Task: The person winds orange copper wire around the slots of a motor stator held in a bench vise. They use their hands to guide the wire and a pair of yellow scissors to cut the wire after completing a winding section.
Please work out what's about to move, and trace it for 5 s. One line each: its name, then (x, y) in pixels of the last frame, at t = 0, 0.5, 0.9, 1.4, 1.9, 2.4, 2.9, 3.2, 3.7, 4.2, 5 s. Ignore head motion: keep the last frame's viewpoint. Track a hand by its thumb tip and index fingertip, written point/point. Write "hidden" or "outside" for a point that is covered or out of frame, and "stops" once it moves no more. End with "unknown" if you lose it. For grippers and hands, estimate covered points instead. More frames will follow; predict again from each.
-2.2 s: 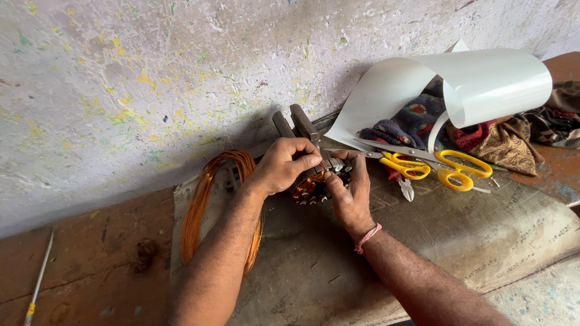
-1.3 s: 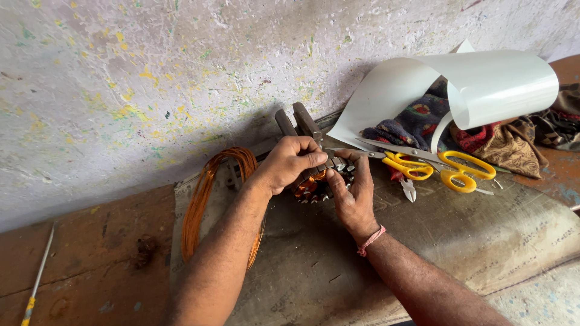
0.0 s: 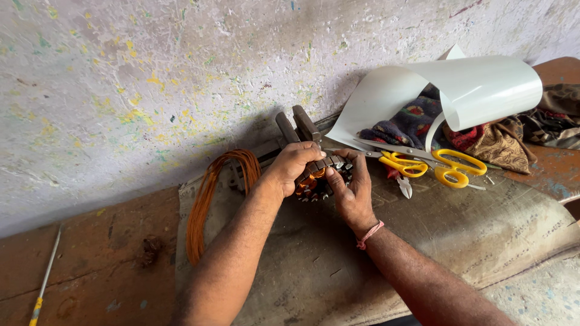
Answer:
motor stator with copper windings: (321, 182) (322, 184) (324, 177) (325, 178) (318, 184) (308, 185) (303, 186) (303, 188) (302, 189) (303, 190) (324, 183)
left hand: (321, 154)/(318, 159) (309, 154)/(315, 153) (326, 173)/(315, 165) (326, 176)/(312, 166) (310, 179)/(310, 164) (302, 169)/(303, 168) (304, 168)/(302, 165) (303, 169)/(303, 165) (303, 170)/(305, 163) (303, 170)/(307, 163) (312, 163)/(285, 133)
right hand: (327, 170)/(336, 156) (328, 172)/(337, 156) (333, 176)/(338, 157) (337, 178)/(337, 155) (317, 187)/(318, 171) (313, 182)/(314, 174) (313, 185)/(315, 176) (311, 186)/(314, 178) (311, 186)/(316, 180) (310, 187)/(315, 182) (350, 142)/(321, 148)

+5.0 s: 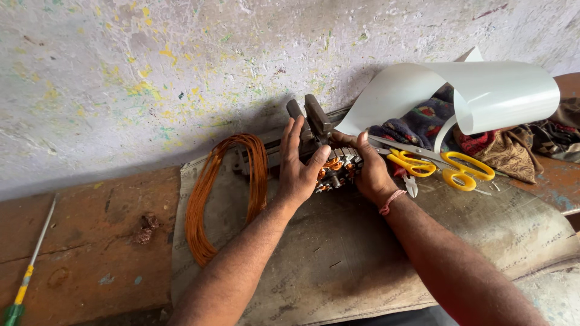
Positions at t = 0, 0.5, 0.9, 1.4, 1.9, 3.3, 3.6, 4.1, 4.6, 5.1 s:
small yellow-handled scissors: (399, 158) (399, 158) (399, 158) (399, 158) (396, 156) (352, 121) (355, 148) (396, 124) (378, 124) (328, 90)
left hand: (326, 149)/(300, 118) (317, 153)/(302, 126) (330, 166)/(318, 152) (327, 162)/(319, 153) (298, 143)/(296, 131) (298, 141)/(301, 136) (304, 151)/(311, 139) (307, 149)/(303, 122) (310, 155)/(306, 126) (313, 152)/(308, 125)
right hand: (364, 132)/(333, 137) (343, 139)/(330, 133) (357, 140)/(336, 143) (358, 141)/(342, 137) (395, 175)/(403, 157) (376, 144)/(385, 76) (366, 168)/(371, 141) (398, 122)/(416, 104) (376, 125)/(391, 109) (324, 80)/(328, 56)

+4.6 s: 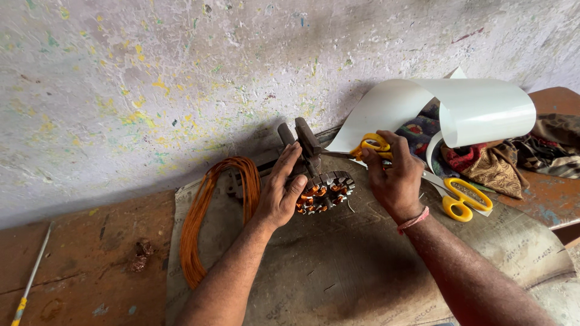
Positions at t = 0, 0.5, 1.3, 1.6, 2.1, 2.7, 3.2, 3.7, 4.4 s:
small yellow-handled scissors: (367, 148) (318, 116) (304, 106) (303, 104) (302, 98) (380, 125) (388, 183) stops
left hand: (302, 179)/(298, 149) (305, 176)/(300, 148) (305, 173)/(292, 142) (306, 172)/(292, 143) (305, 174)/(293, 145) (303, 174)/(293, 143) (296, 169)/(290, 148) (215, 153)/(215, 148) (221, 173)/(223, 159)
right hand: (366, 149)/(380, 133) (313, 106)/(316, 84) (298, 86)/(306, 71) (292, 81)/(300, 67) (289, 83)/(302, 81) (383, 132)/(387, 124) (427, 201)/(386, 187) (359, 222)/(360, 213) (359, 223)/(359, 216)

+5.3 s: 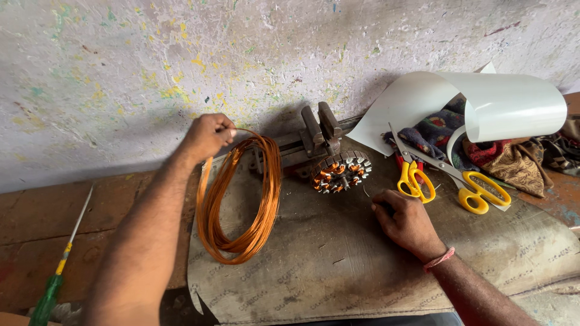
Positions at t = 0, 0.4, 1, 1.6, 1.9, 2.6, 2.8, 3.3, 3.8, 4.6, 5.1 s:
thin loop of copper wire: (217, 172) (267, 167) (347, 184) (368, 226) (370, 235) (370, 237) (371, 236) (373, 238) stops
left hand: (233, 134)/(235, 131) (277, 135)/(278, 138) (282, 146)/(279, 153) (319, 173)/(320, 172) (329, 177)/(328, 178) (329, 173)/(327, 176) (330, 175)/(328, 177) (340, 181)/(340, 181) (335, 174)/(335, 177) (329, 171)/(329, 173) (334, 176)/(335, 177)
right hand: (375, 209)/(375, 203) (379, 211)/(372, 180) (438, 196)/(424, 197) (360, 175)/(354, 154) (351, 168)/(335, 177) (350, 199)/(343, 194) (348, 195)/(350, 190) (340, 185)/(342, 178) (342, 190)/(336, 172) (367, 179)/(361, 152) (349, 162)/(352, 156)

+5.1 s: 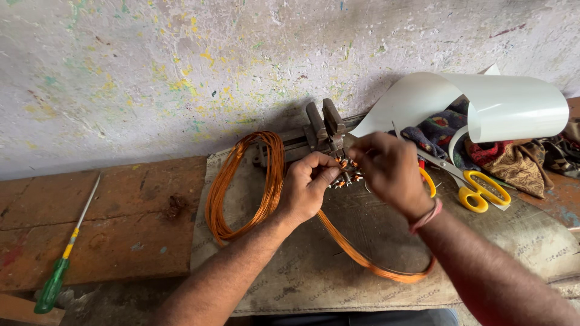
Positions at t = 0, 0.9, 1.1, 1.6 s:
left hand: (337, 168)/(338, 169) (341, 163)/(342, 165) (347, 169)/(349, 164) (348, 170)/(350, 170)
right hand: (352, 155)/(356, 150) (347, 177)/(339, 168) (350, 151)/(353, 155) (344, 148)/(345, 156)

